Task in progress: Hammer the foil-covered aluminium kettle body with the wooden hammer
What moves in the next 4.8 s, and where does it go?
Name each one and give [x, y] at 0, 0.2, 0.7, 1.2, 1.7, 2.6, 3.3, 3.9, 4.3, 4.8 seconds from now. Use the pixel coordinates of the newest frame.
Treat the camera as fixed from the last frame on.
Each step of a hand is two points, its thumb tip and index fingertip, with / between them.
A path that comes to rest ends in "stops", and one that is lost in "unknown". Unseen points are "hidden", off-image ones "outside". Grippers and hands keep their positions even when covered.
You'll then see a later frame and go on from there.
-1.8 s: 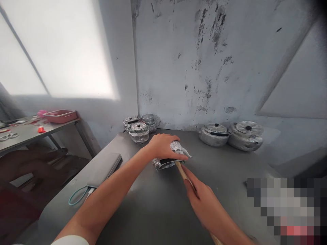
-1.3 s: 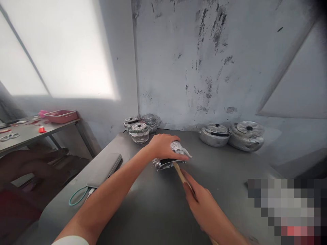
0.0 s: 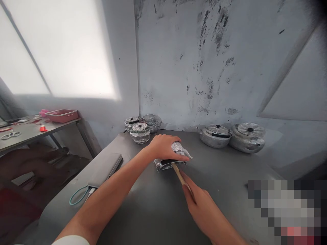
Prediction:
foil-covered aluminium kettle: [170, 157] [170, 156] [170, 157] [170, 157] [170, 157] [169, 156] [155, 144] [167, 139] stops
wooden-handled hammer: [184, 184] [184, 183] [183, 184] [183, 184] [184, 184] [183, 183] [200, 167] [229, 182] [222, 176] [215, 179]
left hand: [190, 160]/[182, 142] [190, 161]/[182, 143] [190, 161]/[182, 143] [190, 160]/[181, 143] [189, 161]/[182, 143] [187, 157]/[180, 141] [158, 139]/[159, 130] [157, 130]/[160, 125] [154, 130]/[161, 124] [155, 131]/[165, 122]
right hand: [184, 185]/[179, 171] [185, 185]/[179, 172] [184, 186]/[179, 172] [184, 186]/[179, 173] [185, 188]/[180, 172] [185, 187]/[179, 189] [199, 177]/[196, 169] [230, 175]/[225, 193] [224, 171]/[222, 190] [224, 173]/[220, 192]

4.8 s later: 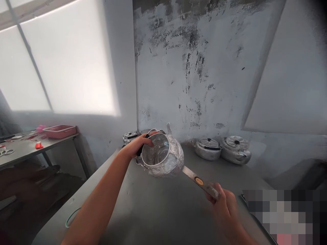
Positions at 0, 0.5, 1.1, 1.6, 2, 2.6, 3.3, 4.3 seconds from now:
foil-covered aluminium kettle: [161, 154] [162, 157] [154, 164] [150, 171] stops
wooden-handled hammer: [207, 189] [205, 191] [204, 181] [201, 186] [193, 184] [180, 180] stops
left hand: [152, 146]/[161, 138] [153, 147]/[161, 138] [162, 161]/[159, 148] [165, 163]/[158, 145] [164, 151]/[157, 154] [163, 156]/[158, 156] stops
right hand: [213, 183]/[212, 203] [213, 183]/[210, 203] [208, 177]/[208, 191] [198, 187]/[201, 181] unknown

